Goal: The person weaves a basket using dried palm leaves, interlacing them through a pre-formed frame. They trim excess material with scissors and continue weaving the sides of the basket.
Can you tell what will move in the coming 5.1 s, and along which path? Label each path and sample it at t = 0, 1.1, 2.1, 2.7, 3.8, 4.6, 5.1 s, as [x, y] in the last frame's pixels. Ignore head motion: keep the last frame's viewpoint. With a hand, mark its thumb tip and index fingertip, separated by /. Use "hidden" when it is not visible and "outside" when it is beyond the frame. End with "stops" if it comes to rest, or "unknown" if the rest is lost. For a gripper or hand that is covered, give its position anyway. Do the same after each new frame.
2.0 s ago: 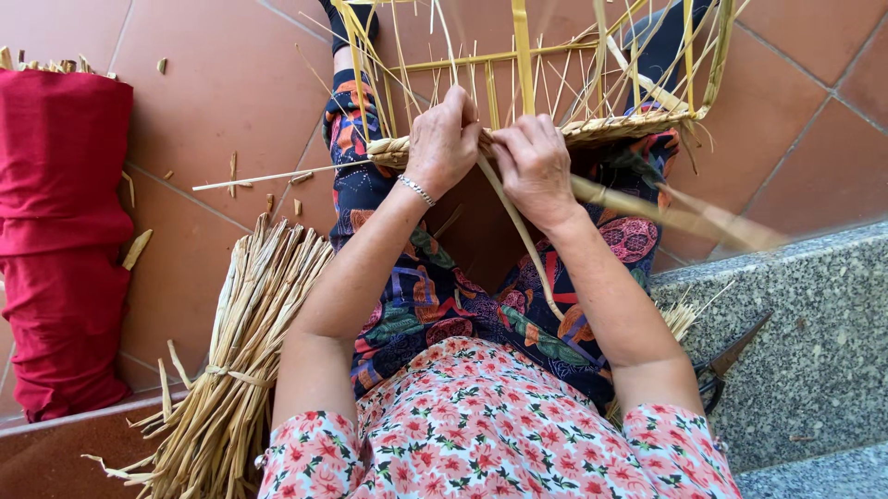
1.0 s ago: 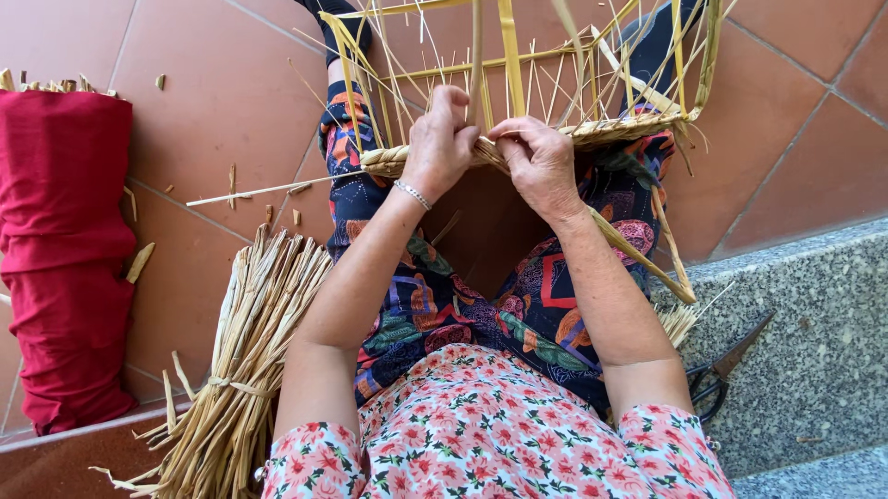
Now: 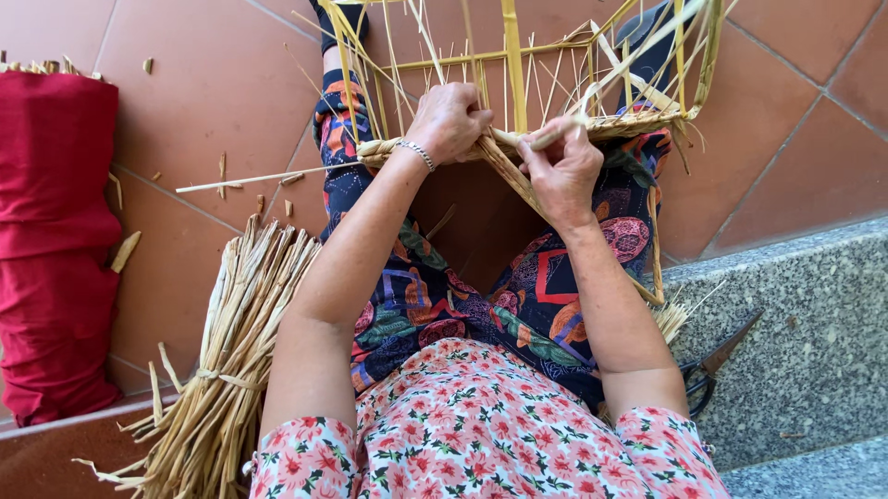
partly woven basket on yellow frame: [524, 80] [526, 79] [511, 68] [519, 84] [519, 84] [532, 74] [528, 74]
long dried palm leaf strand: hidden hidden hidden hidden hidden [693, 201] [648, 170]
left hand: [488, 115]/[475, 124] [221, 212]/[219, 199] [270, 261]/[270, 259] [272, 281]/[266, 280] [343, 309]/[321, 268] [498, 149]/[497, 143] [497, 126]/[494, 119]
right hand: [524, 140]/[540, 133] [476, 162]/[463, 138] [461, 176]/[451, 159] [345, 261]/[337, 257] unknown

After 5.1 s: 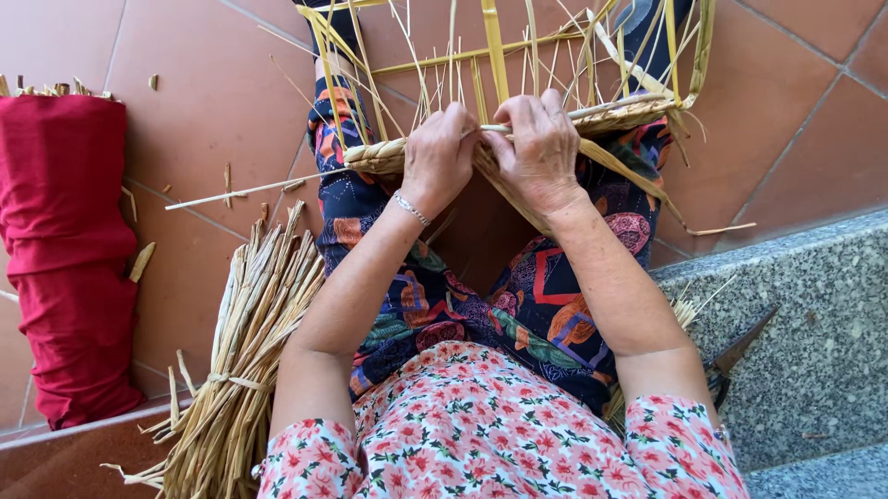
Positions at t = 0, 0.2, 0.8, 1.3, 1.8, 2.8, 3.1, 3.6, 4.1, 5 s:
partly woven basket on yellow frame: [513, 83] [515, 84] [520, 88] [512, 92] [510, 88] [510, 85] [504, 82] [499, 87] stops
left hand: [472, 132]/[468, 125] [473, 115]/[465, 83] [485, 150]/[493, 137] [484, 113]/[469, 98] [506, 158]/[491, 127] [483, 140]/[489, 132] [481, 136]/[491, 119] [485, 139]/[490, 126] [483, 145]/[503, 119] [504, 173]/[533, 132]
right hand: [488, 134]/[505, 125] [504, 147]/[513, 135] [607, 129]/[622, 115] [515, 102]/[516, 90] [507, 97]/[496, 85] [539, 138]/[531, 154] [547, 160]/[538, 165] [625, 202]/[590, 200] [546, 197]/[578, 164] [560, 158]/[560, 141]

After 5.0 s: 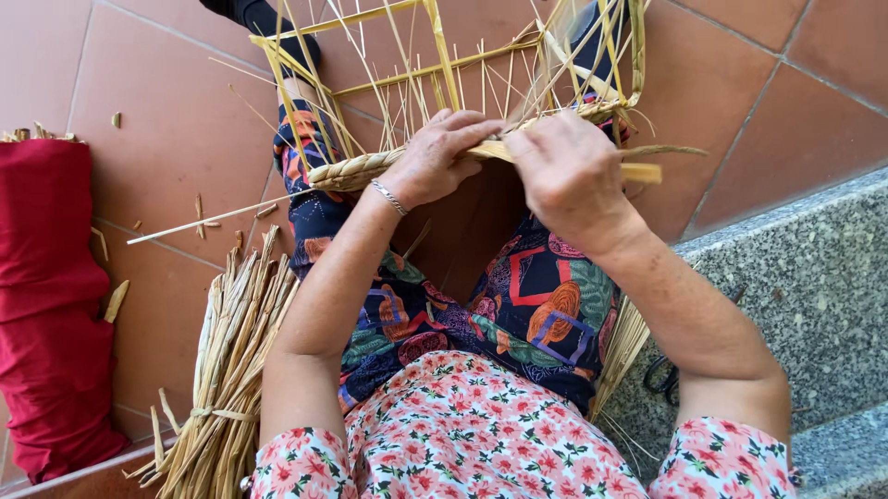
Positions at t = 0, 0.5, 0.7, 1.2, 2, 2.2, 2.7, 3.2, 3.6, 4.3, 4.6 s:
partly woven basket on yellow frame: [465, 90] [465, 86] [465, 85] [456, 85] [459, 76] [458, 78] [445, 84] [442, 89] [449, 82] stops
left hand: [475, 172]/[497, 128] [483, 137]/[485, 122] [483, 155]/[483, 144] [470, 114]/[460, 100] [478, 99]/[468, 100] [481, 109]/[463, 83] [478, 147]/[501, 113] [507, 141]/[512, 105] [496, 140]/[507, 125] [493, 92]/[475, 72] [505, 100]/[507, 75]
right hand: [522, 152]/[519, 135] [558, 132]/[564, 126] [508, 143]/[515, 137] [490, 124]/[516, 119] [505, 124]/[530, 136] [515, 148]/[537, 140] [555, 129]/[570, 125] [571, 115]/[586, 112] [520, 128]/[538, 118] [546, 125]/[565, 117] [540, 153]/[551, 133]

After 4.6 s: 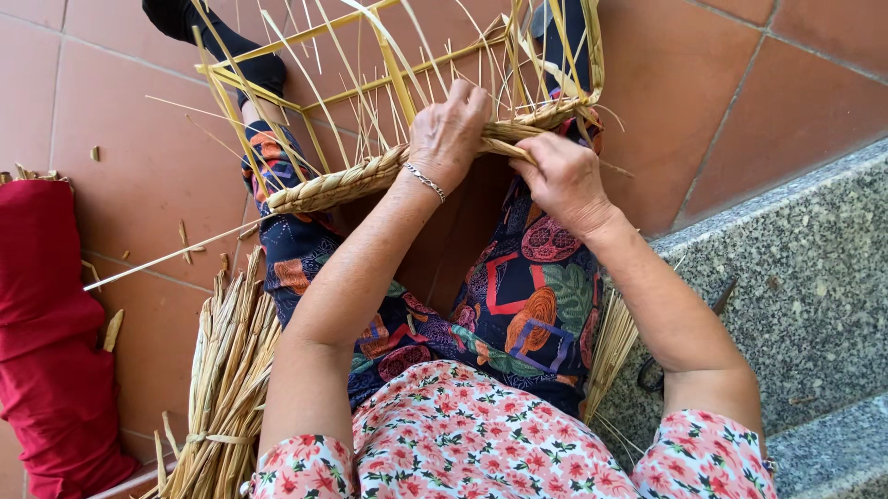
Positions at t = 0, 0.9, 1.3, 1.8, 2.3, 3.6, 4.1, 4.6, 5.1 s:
partly woven basket on yellow frame: [416, 97] [419, 102] [423, 102] [426, 101] [422, 106] [421, 102] [411, 110] stops
left hand: [474, 115]/[474, 91] [492, 145]/[492, 125] [486, 140]/[479, 137] [492, 114]/[476, 81] [489, 139]/[504, 120] [503, 120]/[496, 82] [499, 155]/[523, 116] [509, 134]/[512, 111] [518, 132]/[511, 122]
right hand: [509, 165]/[518, 144] [510, 129]/[530, 121] [493, 121]/[531, 119] [545, 136]/[570, 135] [558, 142]/[569, 131] [546, 157]/[562, 134] [581, 122]/[585, 115] [604, 99]/[613, 93] [569, 126]/[582, 115]

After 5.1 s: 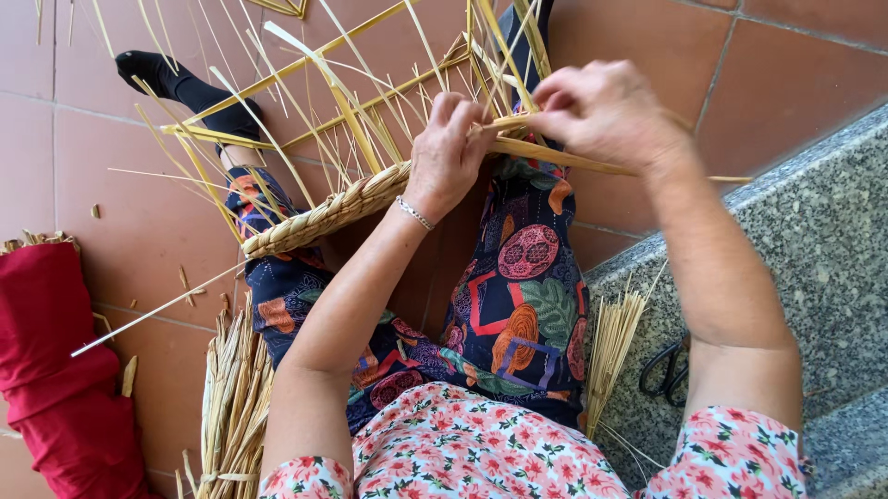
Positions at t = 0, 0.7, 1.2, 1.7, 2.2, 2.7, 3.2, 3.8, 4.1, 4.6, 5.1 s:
left hand: [489, 127]/[480, 118] [482, 120]/[473, 86] [506, 158]/[501, 135] [506, 135]/[499, 127] [505, 114]/[479, 86] [513, 140]/[522, 121] [495, 102]/[482, 76] [508, 124]/[510, 102] [510, 140]/[521, 118] [525, 103]/[504, 134] [509, 90]/[497, 104]
right hand: [540, 114]/[552, 101] [533, 161]/[548, 133] [540, 99]/[556, 86] [519, 117]/[548, 106] [541, 122]/[567, 118] [590, 126]/[595, 114] [543, 109]/[537, 100] [562, 63]/[553, 75] [674, 77]/[654, 77] [547, 97]/[542, 92] [574, 127]/[561, 125]

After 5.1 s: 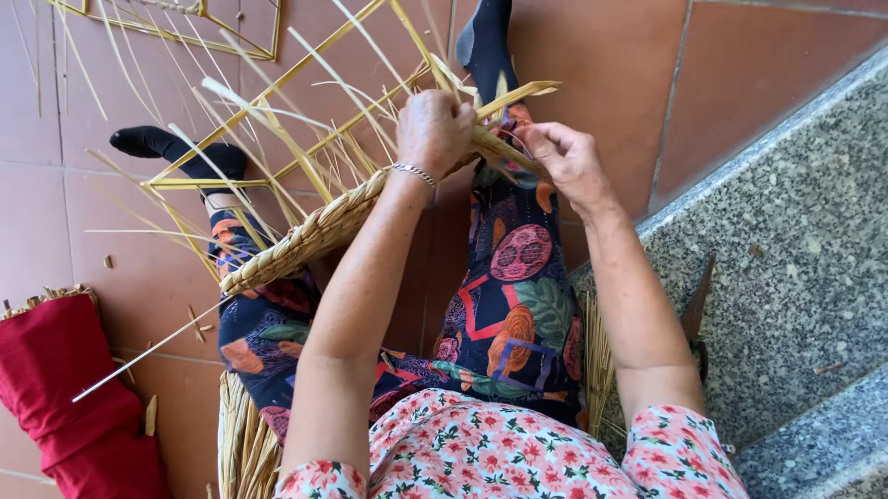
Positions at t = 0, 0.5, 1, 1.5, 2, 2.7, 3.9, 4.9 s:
partly woven basket on yellow frame: [340, 146] [409, 121] [369, 180] [331, 196] [314, 206] [309, 210] [327, 209] [325, 202]
left hand: [464, 103]/[456, 118] [313, 162]/[323, 179] [289, 269]/[278, 264] [313, 315]/[284, 282] [310, 315]/[277, 284] [300, 321]/[277, 293] [301, 298]/[292, 271] [325, 285]/[305, 272]
right hand: [532, 133]/[521, 131] [543, 122]/[540, 89] [478, 208]/[478, 171] [468, 222]/[463, 180] [316, 266]/[292, 249] [395, 328]/[382, 320] [328, 301]/[310, 278] [287, 282]/[285, 257]

